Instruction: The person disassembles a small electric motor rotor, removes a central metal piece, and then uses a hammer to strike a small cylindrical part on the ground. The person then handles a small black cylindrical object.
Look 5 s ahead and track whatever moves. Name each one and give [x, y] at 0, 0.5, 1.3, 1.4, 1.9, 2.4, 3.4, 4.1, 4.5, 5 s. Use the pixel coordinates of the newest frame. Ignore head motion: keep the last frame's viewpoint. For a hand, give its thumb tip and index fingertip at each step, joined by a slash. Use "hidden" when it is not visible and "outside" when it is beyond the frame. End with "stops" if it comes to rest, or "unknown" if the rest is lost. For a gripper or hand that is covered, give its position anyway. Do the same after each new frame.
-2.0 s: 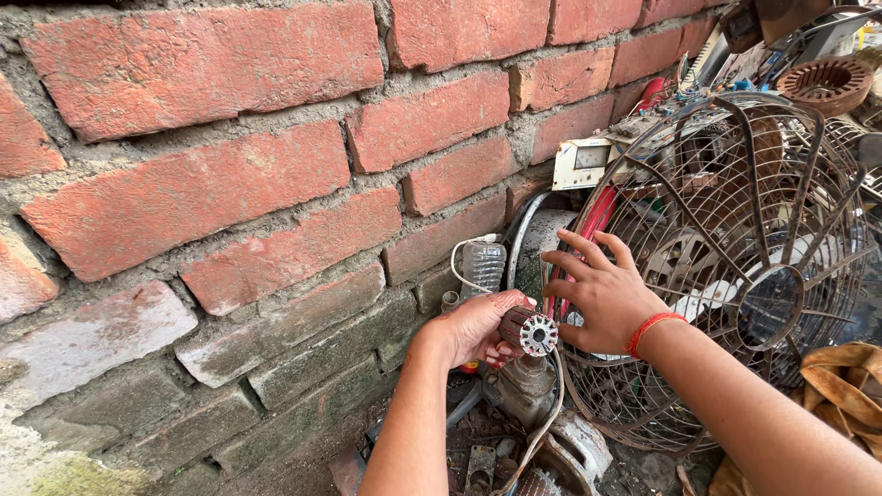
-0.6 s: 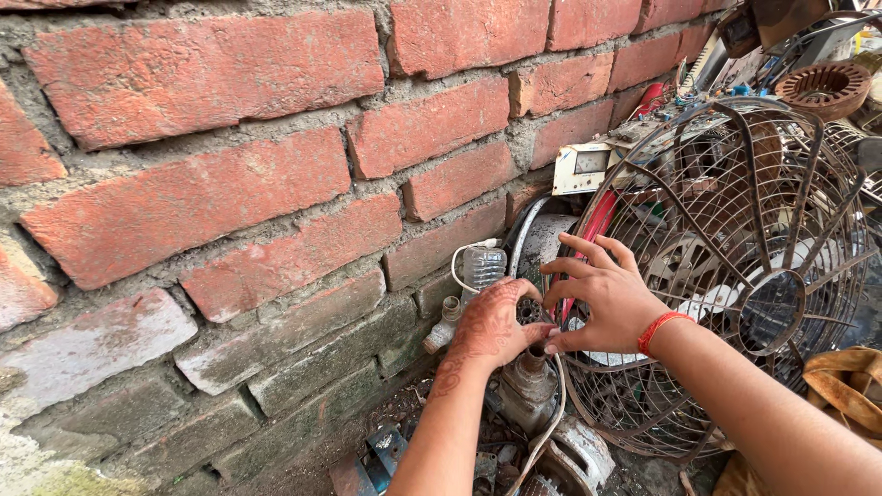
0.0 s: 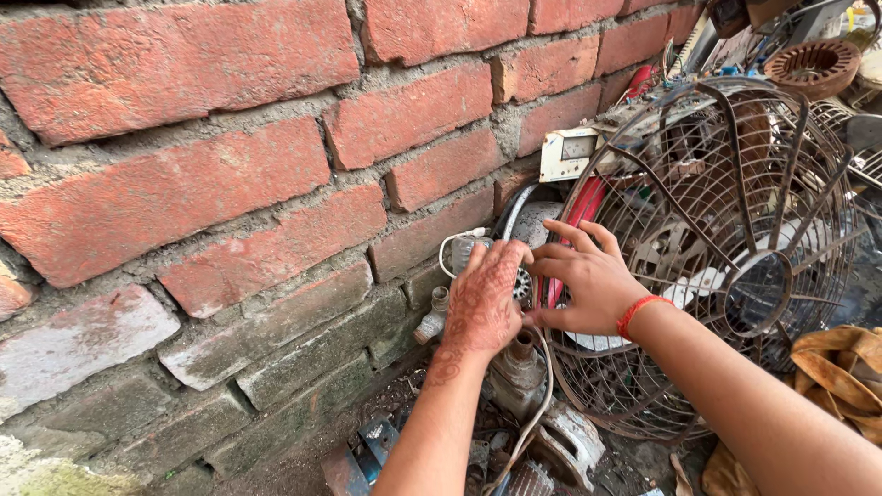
small cylindrical motor rotor: [520, 285] [526, 271] [559, 261] [565, 256] [613, 298] [635, 310] [672, 326] [648, 325] [651, 363] [685, 372]
large rusty wire fan guard: [710, 262] [690, 250] [741, 265] stops
left hand: [516, 306]/[527, 259] [509, 281]/[536, 247] [554, 294]/[543, 237] [566, 300]/[548, 231] [623, 342]/[583, 276] [653, 357]/[611, 289] [659, 354]/[675, 287] [647, 363]/[644, 296] [626, 394]/[660, 331] [661, 410]/[692, 335]
right hand: [533, 325]/[531, 271] [528, 284]/[520, 240] [545, 290]/[555, 221] [555, 292]/[565, 213] [630, 349]/[596, 262] [657, 353]/[622, 275] [682, 333]/[639, 284] [647, 331]/[618, 299] [667, 376]/[615, 322] [682, 383]/[651, 350]

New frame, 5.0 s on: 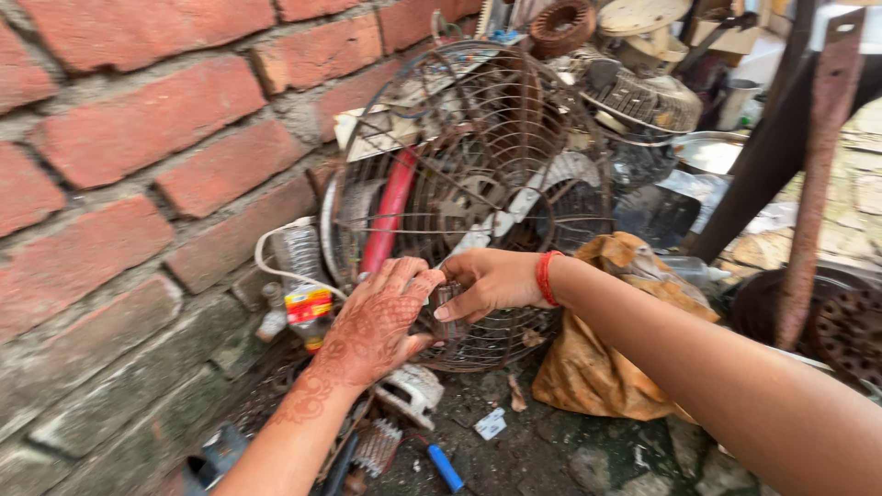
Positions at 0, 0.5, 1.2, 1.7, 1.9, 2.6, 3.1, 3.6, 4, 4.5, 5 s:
small cylindrical motor rotor: [444, 309] [765, 330] [829, 409] hidden hidden hidden hidden hidden hidden hidden hidden
black round gauge: hidden hidden hidden hidden hidden [295, 379] [295, 379] [295, 379] [293, 375] [274, 361] [279, 330]
large rusty wire fan guard: [475, 204] [475, 204] [475, 204] [475, 204] [475, 204] [460, 210] [449, 205] [452, 216] [451, 217] [454, 210] [465, 208]
left hand: [431, 346]/[436, 276] [470, 321]/[467, 264] [473, 313]/[470, 261] [387, 291]/[377, 247] [289, 294]/[275, 257] [238, 348]/[219, 360] [274, 388]/[267, 382] [282, 401]/[301, 375] [283, 409]/[296, 382] [255, 396]/[265, 368] [252, 362]/[269, 339]
right hand: [440, 318]/[433, 297] [738, 323]/[759, 328] [811, 368]/[827, 374] [553, 269]/[557, 274] [457, 247]/[439, 223] [347, 267]/[343, 199] [343, 258]/[339, 199] [341, 264]/[336, 203] [343, 264]/[338, 203] [344, 272]/[337, 203] [371, 293]/[342, 211]

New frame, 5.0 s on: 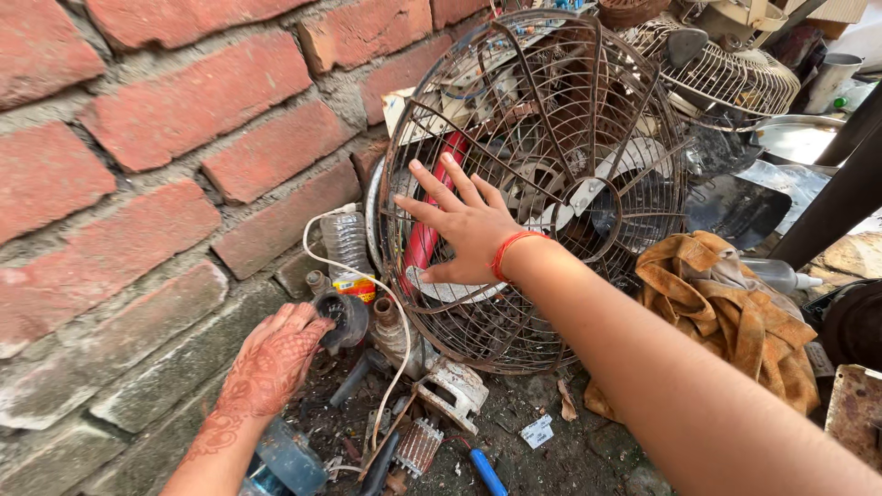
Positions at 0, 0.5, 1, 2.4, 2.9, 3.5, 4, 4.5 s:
black round gauge: [340, 320] [415, 290] [486, 296] [476, 323] [465, 316] [459, 312] [459, 323] [451, 321]
left hand: [312, 348]/[328, 326] [372, 319]/[403, 288] [461, 353]/[445, 248] [484, 365]/[472, 268] [471, 361]/[459, 266] [470, 352]/[447, 261] [469, 361]/[449, 270] [461, 359]/[441, 268]
right hand: [430, 285]/[402, 200] [412, 269]/[424, 251] [493, 296]/[475, 263] [490, 311]/[467, 281] [482, 301]/[476, 265] [478, 310]/[470, 299] [484, 295]/[485, 286] [491, 301]/[493, 292]

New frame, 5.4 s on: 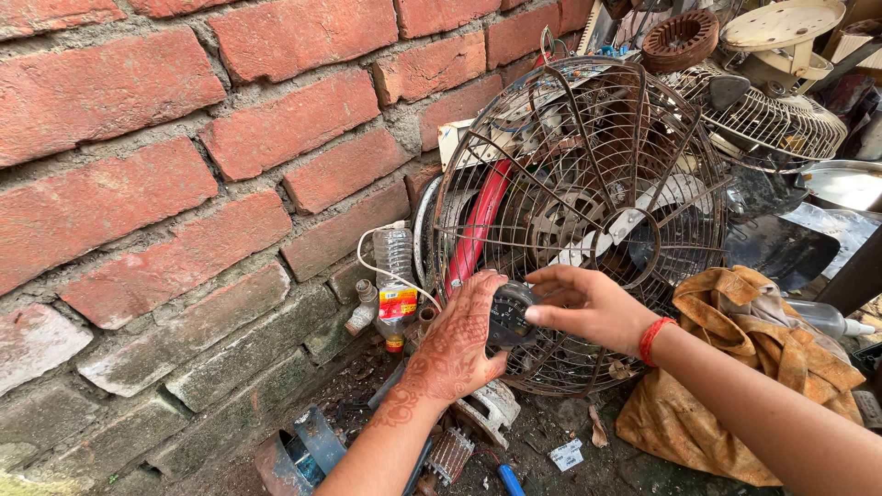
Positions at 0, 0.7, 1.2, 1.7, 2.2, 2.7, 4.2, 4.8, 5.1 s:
black round gauge: [511, 314] [514, 311] [518, 319] [539, 339] [538, 347] [526, 347] [527, 362] [525, 364] [526, 372]
left hand: [504, 355]/[501, 275] [501, 354]/[488, 275] [507, 347]/[496, 300] [532, 370]/[509, 313] [550, 394]/[530, 309] [510, 310]/[534, 338] [513, 325]/[542, 348] [517, 307]/[538, 367] [526, 317]/[537, 381]
right hand: [533, 315]/[528, 286] [532, 346]/[525, 291] [534, 352]/[528, 301] [554, 338]/[550, 322] [552, 307]/[555, 331] [552, 297]/[539, 310] [565, 362]/[541, 332] [549, 380]/[531, 332] [553, 385]/[548, 350]

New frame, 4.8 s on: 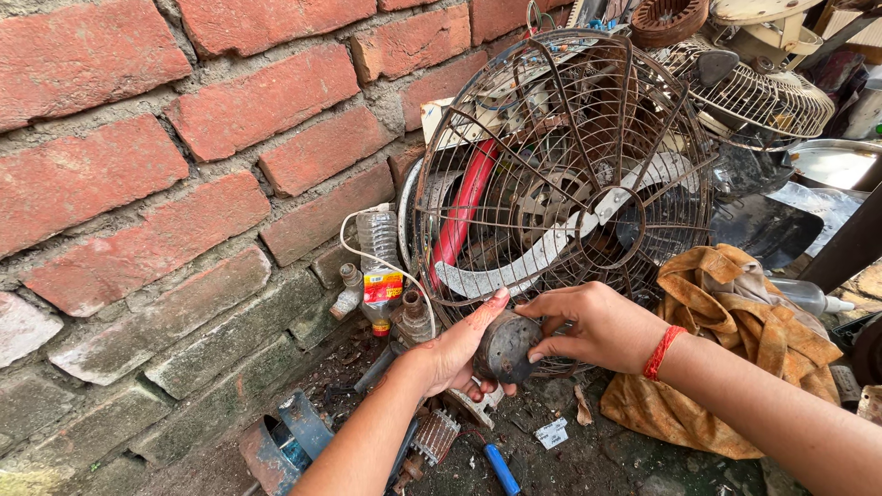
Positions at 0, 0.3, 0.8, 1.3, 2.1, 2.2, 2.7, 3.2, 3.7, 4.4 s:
black round gauge: [510, 347] [512, 355] [514, 350] [521, 349] [522, 322] [525, 320] [524, 314] [523, 313] [515, 312] [484, 299]
left hand: [502, 289]/[523, 349] [511, 299]/[523, 363] [511, 294]/[519, 355] [520, 294]/[520, 370] [516, 284]/[528, 325] [521, 287]/[527, 311] [522, 300]/[514, 292] [536, 331]/[511, 271] [524, 322]/[501, 271] [504, 322]/[477, 263]
right hand: [534, 362]/[516, 314] [538, 367]/[534, 332] [529, 375]/[509, 310] [521, 375]/[523, 314] [517, 343]/[533, 292] [521, 342]/[532, 293] [525, 347]/[517, 280] [546, 331]/[528, 296] [537, 324]/[521, 293] [483, 346]/[490, 278]

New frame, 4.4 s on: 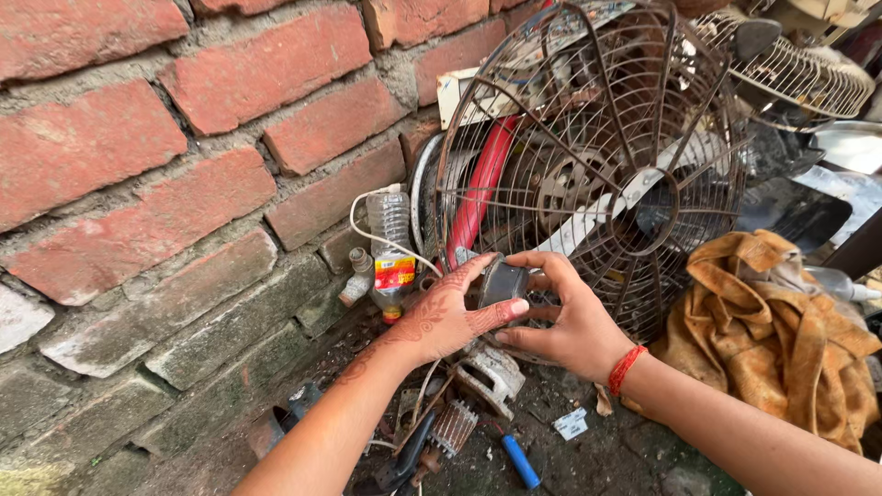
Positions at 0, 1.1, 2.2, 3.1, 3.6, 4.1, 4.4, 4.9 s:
black round gauge: [502, 288] [506, 332] [603, 374] [582, 425] [575, 421] [586, 429] [600, 434] [615, 454]
long rusty metal pipe: hidden hidden outside outside outside outside outside [854, 236]
left hand: [524, 313]/[492, 249] [518, 383]/[504, 289] [610, 415]/[600, 339] [579, 446]/[567, 392] [572, 449]/[560, 394] [582, 451]/[569, 387] [598, 471]/[587, 392] [609, 493]/[608, 410]
right hand: [501, 338]/[508, 265] [515, 350]/[506, 298] [629, 393]/[627, 357] outside outside outside [831, 174]/[827, 163] [697, 282]/[688, 257]

